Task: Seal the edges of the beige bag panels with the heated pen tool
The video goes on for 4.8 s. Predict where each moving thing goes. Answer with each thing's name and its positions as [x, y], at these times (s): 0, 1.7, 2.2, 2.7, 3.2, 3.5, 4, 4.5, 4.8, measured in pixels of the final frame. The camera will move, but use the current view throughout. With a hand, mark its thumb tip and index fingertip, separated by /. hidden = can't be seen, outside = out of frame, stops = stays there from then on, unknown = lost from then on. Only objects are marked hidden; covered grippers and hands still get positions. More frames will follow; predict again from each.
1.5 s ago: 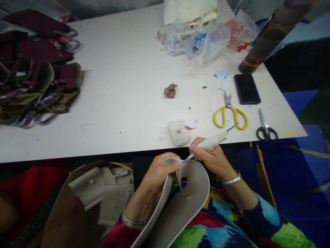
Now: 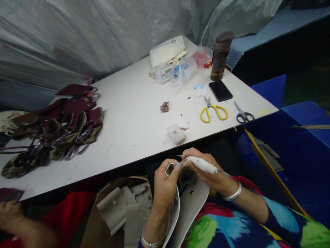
beige leather bag: [185, 203] [166, 220] [157, 202] [149, 200] outside outside [161, 224] [165, 222] [167, 220]
white wrapped pen tool: [203, 165] [196, 180] [193, 180] [197, 180] [217, 187] [191, 203] [186, 192] [196, 187] [196, 188]
left hand: [182, 165]/[180, 167] outside [147, 238]/[152, 236] [137, 223]/[140, 227] outside [147, 203]/[136, 217] [160, 180]/[160, 198] [169, 188]/[173, 182] [170, 197]/[178, 172]
right hand: [184, 163]/[182, 162] [176, 174]/[181, 173] [177, 173]/[180, 174] [178, 173]/[181, 171] [190, 174]/[187, 165] [165, 220]/[163, 181] [175, 187]/[172, 183] [177, 183]/[179, 178] [178, 179]/[180, 176]

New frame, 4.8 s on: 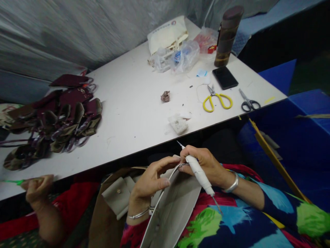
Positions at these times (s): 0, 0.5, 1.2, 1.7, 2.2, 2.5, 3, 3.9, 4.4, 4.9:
beige leather bag: [172, 205] [170, 199] [179, 184] [180, 173] [179, 168] [180, 168] [179, 172] [181, 177] [181, 173] [176, 171]
white wrapped pen tool: [200, 175] [199, 176] [196, 164] [211, 132] [207, 119] [203, 121] [200, 121] [192, 133] [211, 122] [201, 121]
left hand: [174, 184]/[181, 160] [152, 149]/[169, 151] [186, 160]/[185, 153] [179, 152]/[178, 155] [180, 149]/[181, 153] [180, 148]/[180, 151] [180, 150]/[181, 152] [187, 153]/[188, 155] [183, 151]/[183, 153] [178, 148]/[176, 150]
right hand: [181, 168]/[184, 164] [179, 172]/[183, 170] [181, 157]/[183, 156] [195, 127]/[191, 127] [188, 120]/[191, 122] [185, 120]/[189, 124] [183, 121]/[186, 123] [181, 139]/[187, 144] [192, 123]/[193, 128] [184, 121]/[187, 124]

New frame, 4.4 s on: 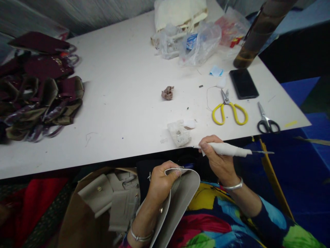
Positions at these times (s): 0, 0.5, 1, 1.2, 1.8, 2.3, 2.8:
beige leather bag: [176, 203] [170, 201] [169, 204] [169, 205] [170, 206] [168, 210] [170, 220]
white wrapped pen tool: [228, 149] [213, 144] [215, 150] [206, 153] [197, 157] [202, 183] [198, 188]
left hand: [181, 171]/[181, 172] [176, 168]/[173, 167] [175, 169]/[172, 168] [175, 170]/[173, 168] [174, 170]/[172, 168] [173, 170]/[171, 169] [173, 174]/[174, 174]
right hand: [201, 143]/[200, 148] [191, 138]/[193, 142] [191, 142]/[193, 143] [184, 156]/[186, 159] [176, 162]/[179, 164] [178, 183]/[179, 182] [179, 179]/[173, 173]

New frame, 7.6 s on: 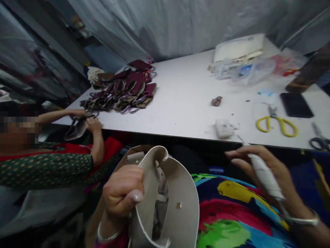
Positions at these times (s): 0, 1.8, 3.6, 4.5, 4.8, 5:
beige leather bag: [165, 201] [220, 182] [177, 160] [213, 165] stops
white wrapped pen tool: [265, 176] [246, 165] [277, 137] [258, 131] [246, 132] [261, 133]
right hand: [227, 164]/[231, 153] [223, 152]/[226, 151] [256, 127]/[250, 131] [237, 126]/[237, 128] [231, 126]/[232, 129] [238, 126]/[237, 130]

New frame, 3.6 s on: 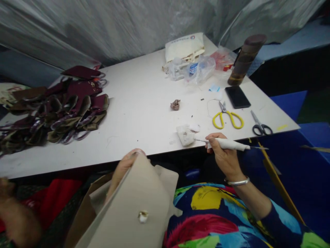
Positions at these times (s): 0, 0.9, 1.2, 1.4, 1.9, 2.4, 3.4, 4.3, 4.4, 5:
beige leather bag: [135, 207] [182, 187] [181, 189] [182, 191] [183, 195] [187, 183] [179, 181] [176, 190] [177, 190] [177, 192]
white wrapped pen tool: [228, 144] [213, 139] [204, 141] [215, 142] [210, 149] [208, 149] [207, 139] [199, 144] [198, 144] [196, 141]
left hand: [142, 153]/[142, 155] [186, 161]/[186, 163] [186, 161]/[185, 162] [186, 162]/[185, 163] [188, 164]/[188, 166] [190, 164]/[188, 167] [179, 156]/[176, 158] [176, 159]/[175, 161] [177, 159]/[175, 161] [179, 159]/[177, 161]
right hand: [210, 138]/[207, 140] [195, 136]/[196, 138] [189, 138]/[192, 139] [195, 137]/[196, 140] [194, 150]/[195, 155] [192, 150]/[195, 159] [190, 136]/[192, 138] [184, 148]/[185, 152] [183, 149]/[184, 152] [182, 145]/[184, 151]

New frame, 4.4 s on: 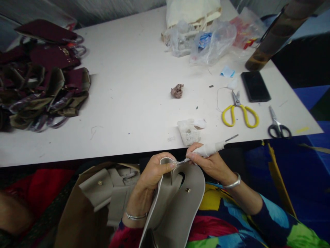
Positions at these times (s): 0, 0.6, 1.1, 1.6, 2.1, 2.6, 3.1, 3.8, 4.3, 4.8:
beige leather bag: [176, 203] [177, 207] [178, 196] [168, 184] [169, 178] [169, 180] stops
white wrapped pen tool: [207, 149] [204, 145] [211, 185] [220, 139] [205, 128] [218, 146] [212, 151] stops
small white scrap: [200, 123] [200, 123] [200, 123] [200, 123] [196, 123] [206, 136] [198, 137] [198, 138] [201, 133] [200, 133]
left hand: [177, 165]/[174, 164] [181, 165]/[176, 164] [178, 164]/[174, 164] [163, 158]/[160, 160] [162, 155]/[161, 158] stops
right hand: [186, 154]/[188, 159] [185, 150]/[187, 155] [186, 180]/[185, 175] [210, 130]/[209, 124] [196, 126]/[194, 121] [205, 139]/[204, 136] [214, 141]/[200, 142] [212, 139]/[199, 141] stops

